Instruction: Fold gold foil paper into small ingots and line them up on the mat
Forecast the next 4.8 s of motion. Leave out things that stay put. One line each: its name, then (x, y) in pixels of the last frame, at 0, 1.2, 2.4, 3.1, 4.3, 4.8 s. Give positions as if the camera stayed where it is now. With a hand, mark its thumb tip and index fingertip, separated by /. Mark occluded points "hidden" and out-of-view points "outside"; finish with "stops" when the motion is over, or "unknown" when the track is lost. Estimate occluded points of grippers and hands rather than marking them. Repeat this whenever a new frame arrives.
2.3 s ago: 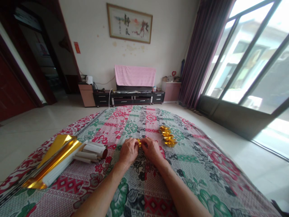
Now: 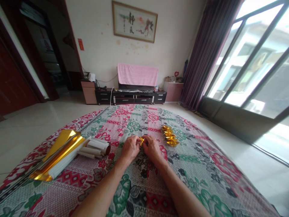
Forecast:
left hand: (138, 142)/(139, 142) (131, 139)/(134, 138) (137, 143)/(140, 145) (135, 145)/(140, 148) (136, 146)/(139, 146) (138, 145)/(139, 147)
right hand: (144, 143)/(141, 139) (144, 141)/(141, 142) (144, 146)/(141, 146) stops

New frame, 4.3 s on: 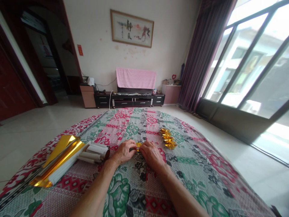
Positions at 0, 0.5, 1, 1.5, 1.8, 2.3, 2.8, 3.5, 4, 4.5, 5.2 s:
left hand: (135, 150)/(138, 149) (137, 148)/(138, 150) (137, 146)/(138, 148) (135, 145)/(140, 141) (135, 144)/(139, 140) (135, 144)/(138, 140) (134, 144)/(137, 140) (134, 144)/(136, 144) (135, 144)/(138, 144) stops
right hand: (141, 149)/(140, 152) (143, 150)/(140, 151) (142, 148)/(142, 151) (142, 145)/(142, 147) (144, 145)/(141, 144) (143, 145)/(142, 145) (143, 145)/(141, 144) (142, 144)/(141, 144) (143, 144)/(140, 144) stops

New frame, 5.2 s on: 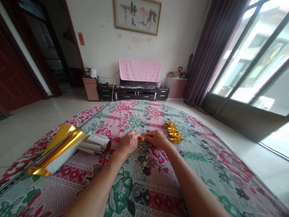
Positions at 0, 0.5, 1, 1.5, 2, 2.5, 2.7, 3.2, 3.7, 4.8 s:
right hand: (146, 137)/(144, 139) (147, 138)/(143, 138) (148, 138)/(144, 136) (148, 138)/(143, 139) (147, 138)/(143, 140) (144, 138)/(143, 139) (145, 138)/(143, 139) (145, 137)/(144, 140) (139, 137)/(144, 140) (146, 137)/(144, 139)

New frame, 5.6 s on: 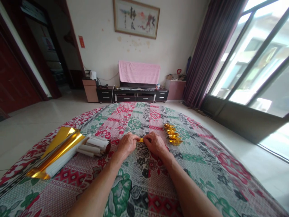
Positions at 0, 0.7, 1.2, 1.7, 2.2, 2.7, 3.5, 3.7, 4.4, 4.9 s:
left hand: (136, 139)/(139, 139) (138, 140)/(140, 140) (140, 138)/(141, 140) (139, 137)/(141, 139) (140, 139)/(142, 142) (140, 138)/(140, 140) (140, 138)/(140, 141) (139, 137)/(139, 141) (138, 135)/(139, 132) (138, 135)/(139, 134)
right hand: (145, 139)/(144, 141) (148, 141)/(144, 141) (146, 137)/(143, 136) (145, 135)/(143, 133) (143, 138)/(142, 140) (144, 136)/(144, 139) (144, 137)/(143, 139) (145, 136)/(144, 141) (146, 134)/(146, 140) (146, 133)/(143, 133)

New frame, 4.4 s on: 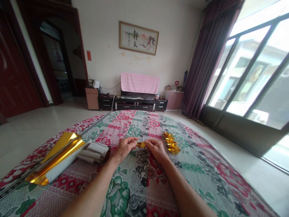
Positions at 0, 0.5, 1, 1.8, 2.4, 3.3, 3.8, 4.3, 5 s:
right hand: (145, 141)/(145, 147) (145, 141)/(143, 140) (145, 141)/(142, 141) (143, 143)/(141, 141) (143, 144)/(139, 143) (143, 146)/(138, 143) (143, 143)/(138, 141) (143, 143)/(138, 139) (143, 143)/(138, 138)

